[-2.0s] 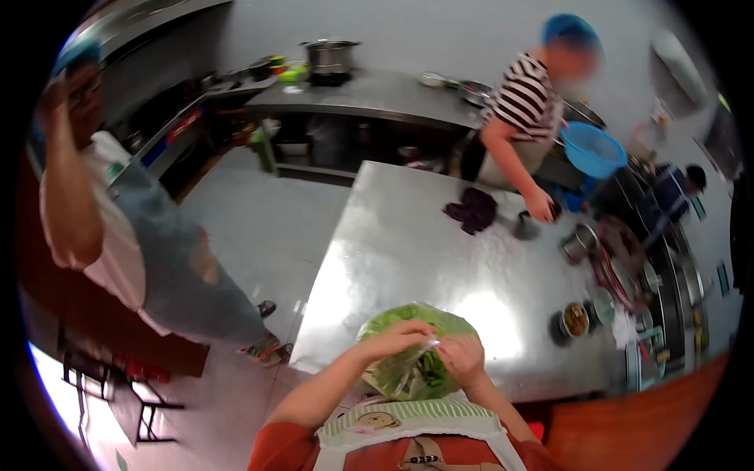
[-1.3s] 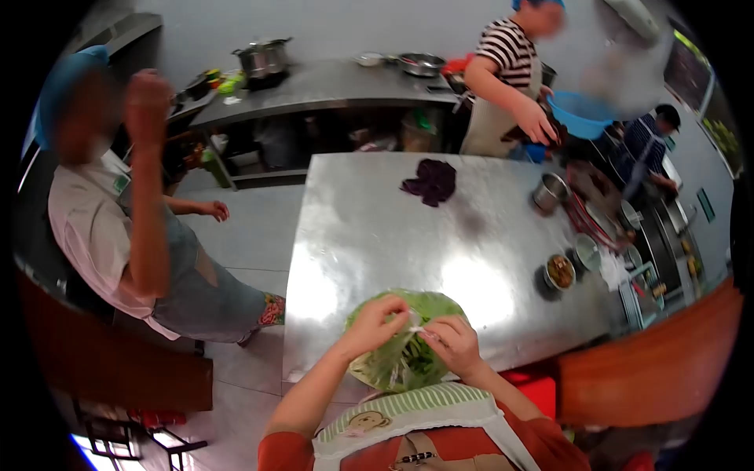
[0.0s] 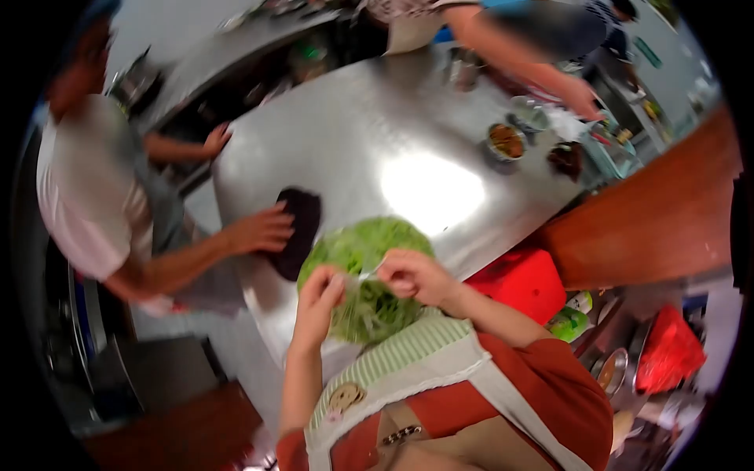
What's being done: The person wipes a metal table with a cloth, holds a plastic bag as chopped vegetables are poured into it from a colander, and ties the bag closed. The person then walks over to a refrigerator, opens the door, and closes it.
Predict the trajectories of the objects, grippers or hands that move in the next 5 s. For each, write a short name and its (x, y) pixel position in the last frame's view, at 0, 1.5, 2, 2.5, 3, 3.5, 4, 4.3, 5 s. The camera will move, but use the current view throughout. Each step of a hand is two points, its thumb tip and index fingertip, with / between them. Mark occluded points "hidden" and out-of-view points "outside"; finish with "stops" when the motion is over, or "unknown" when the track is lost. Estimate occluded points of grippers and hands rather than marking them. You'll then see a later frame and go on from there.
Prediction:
clear plastic bag of chopped green vegetables: (368, 280) (331, 293) (336, 256) (348, 261) (335, 281) (359, 280) (362, 267) (360, 271) (353, 276)
left hand: (348, 265)/(350, 269) (295, 265)/(306, 278) (282, 249)/(287, 254) (288, 251)/(290, 256) (340, 261)/(347, 267) (345, 253)/(348, 265) (314, 216)/(321, 221) (320, 225)/(322, 232) (345, 249)/(344, 237)
right hand: (399, 253)/(402, 264) (376, 241)/(368, 256) (392, 243)/(387, 255) (421, 249)/(412, 254) (383, 266)/(367, 242) (363, 273)/(356, 263) (372, 278)/(370, 276) (368, 274)/(362, 275) (366, 272)/(363, 270)

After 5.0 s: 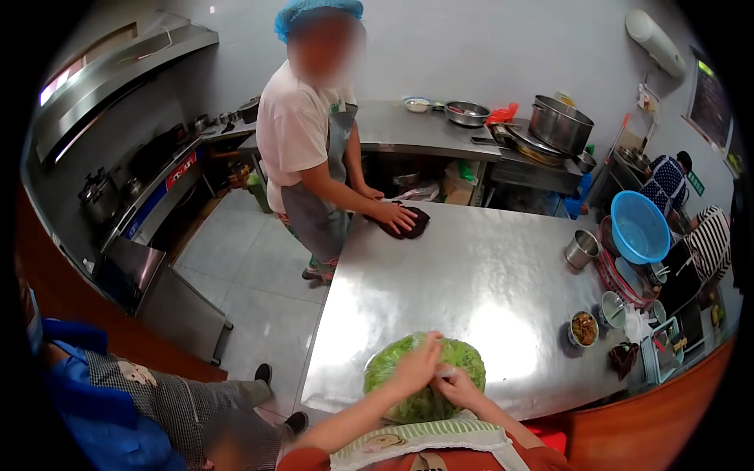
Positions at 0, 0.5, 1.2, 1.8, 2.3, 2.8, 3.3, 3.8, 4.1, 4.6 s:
clear plastic bag of chopped green vegetables: (424, 377) (425, 379) (424, 378) (419, 378) (428, 378) (420, 372) (421, 373) (435, 470) outside hidden
left hand: (432, 357)/(435, 348) (425, 377)/(426, 369) (430, 375)/(434, 371) (428, 370)/(427, 368) (435, 382)/(429, 371) (433, 383)/(425, 383) (453, 407)/(441, 409) outside unknown
right hand: (433, 379)/(431, 377) (430, 379)/(427, 376) (445, 378)/(448, 376) (448, 395)/(450, 391) (491, 397)/(494, 395) (477, 404)/(475, 408) (471, 415)/(463, 412) outside unknown

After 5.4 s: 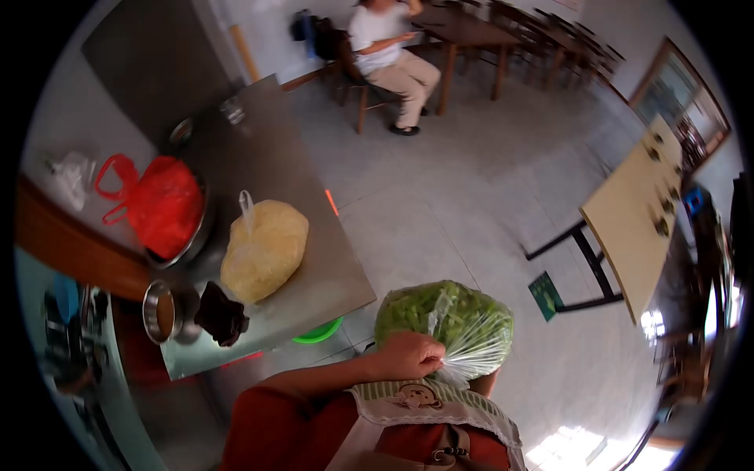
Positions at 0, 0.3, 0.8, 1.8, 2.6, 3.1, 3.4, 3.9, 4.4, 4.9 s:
clear plastic bag of chopped green vegetables: (445, 330) (449, 276) (421, 178) (265, 156) stops
left hand: (441, 365)/(426, 361) (453, 279)/(440, 281) (417, 147)/(412, 152) (243, 72)/(239, 64) (399, 156)/(385, 158) (492, 269)/(479, 276) (494, 331)/(482, 339) (483, 363)/(485, 357) (466, 294)/(454, 283) (396, 131)/(394, 131)
right hand: (501, 356)/(484, 339) (501, 272)/(485, 267) (465, 159)/(448, 166) (345, 84)/(343, 90) (348, 148)/(354, 153) (450, 275)/(456, 275) (446, 337)/(455, 338) (447, 369)/(453, 372) (449, 266)/(447, 277) (405, 119)/(401, 124)

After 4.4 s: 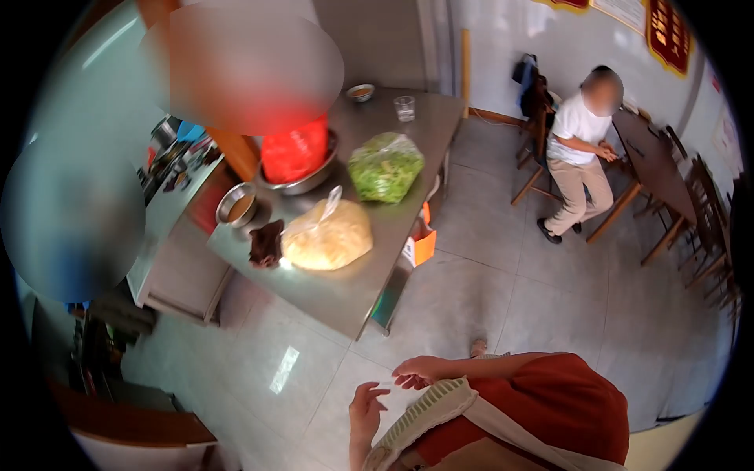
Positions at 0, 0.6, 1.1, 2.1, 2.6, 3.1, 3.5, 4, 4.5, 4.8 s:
wooden chair with dark cushion, straw hat and handbag: (530, 104) (530, 104) (530, 104) (530, 104) (530, 104) (530, 104) (541, 97) (542, 93) (541, 88) (538, 85)
left hand: (376, 400)/(378, 386) (479, 233)/(479, 231) (486, 99)/(487, 100) (468, 33)/(460, 29) (463, 27)/(456, 26) (517, 42)/(517, 41) (532, 52)/(530, 55) (535, 55)/(534, 57) (531, 59)/(531, 61) (529, 60)/(529, 62)
right hand: (398, 373)/(392, 378) (503, 226)/(497, 228) (512, 122)/(507, 125) (487, 55)/(485, 58) (498, 48)/(496, 49) (538, 72)/(542, 78) (534, 87)/(533, 88) (531, 92)/(532, 95) (528, 97)/(529, 100) (529, 102)/(530, 105)

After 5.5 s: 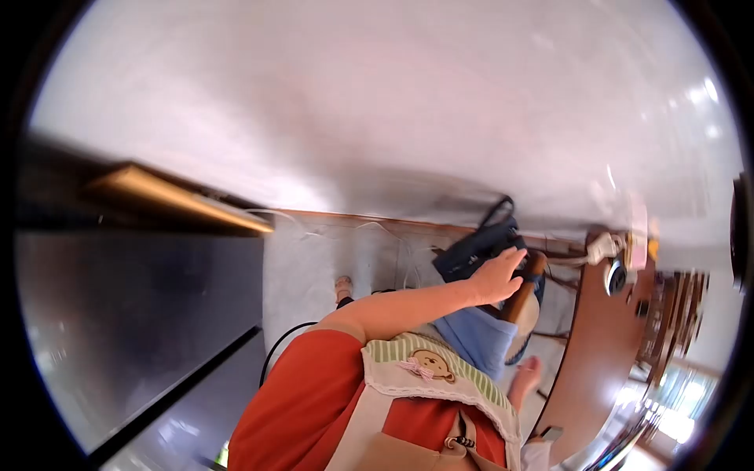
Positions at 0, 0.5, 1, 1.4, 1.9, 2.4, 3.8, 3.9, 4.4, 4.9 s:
wooden chair with dark cushion, straw hat and handbag: (518, 309) (568, 263) stops
left hand: (517, 278)/(526, 255) (117, 315)/(100, 306) (94, 424)/(99, 429) outside outside outside outside/(183, 470) outside/(184, 470) outside/(193, 465) outside
right hand: (544, 366)/(547, 361) (348, 344)/(340, 328) (355, 345)/(355, 332) (281, 400)/(260, 382) (251, 434)/(221, 412) (271, 398)/(248, 379) (256, 387)/(254, 371) (256, 386)/(256, 371) (247, 383)/(249, 368) (234, 391)/(238, 379)

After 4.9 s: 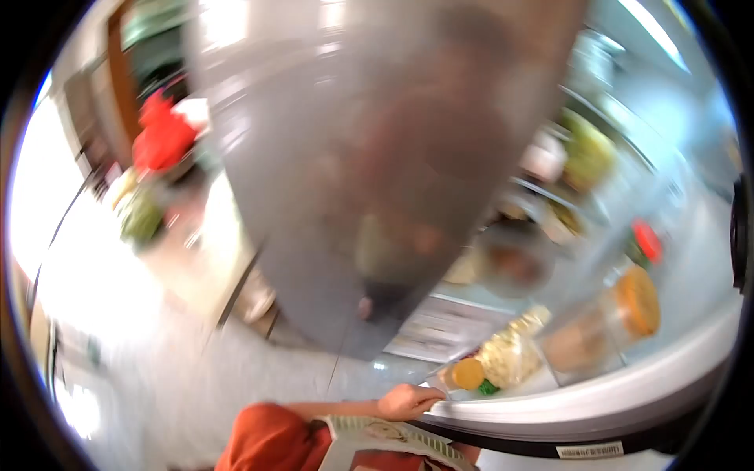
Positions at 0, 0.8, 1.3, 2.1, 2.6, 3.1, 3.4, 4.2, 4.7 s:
grey refrigerator door with shelves: (601, 330) (568, 369) (578, 399) (604, 377) (493, 334) (435, 318) (435, 318) hidden hidden
left hand: (441, 408)/(450, 403) (354, 379)/(363, 380) (383, 380)/(389, 381) (406, 428)/(418, 424) (348, 378)/(358, 378) (273, 347)/(282, 345) (226, 328)/(232, 329) (106, 264)/(108, 265) (76, 287)/(78, 290)
right hand: (466, 435)/(468, 435) (446, 403)/(441, 410) (453, 431)/(462, 428) (465, 453)/(470, 451) (444, 393)/(439, 404) (331, 373)/(336, 380) (252, 333)/(257, 335) (117, 261)/(120, 262) (84, 239)/(86, 240)

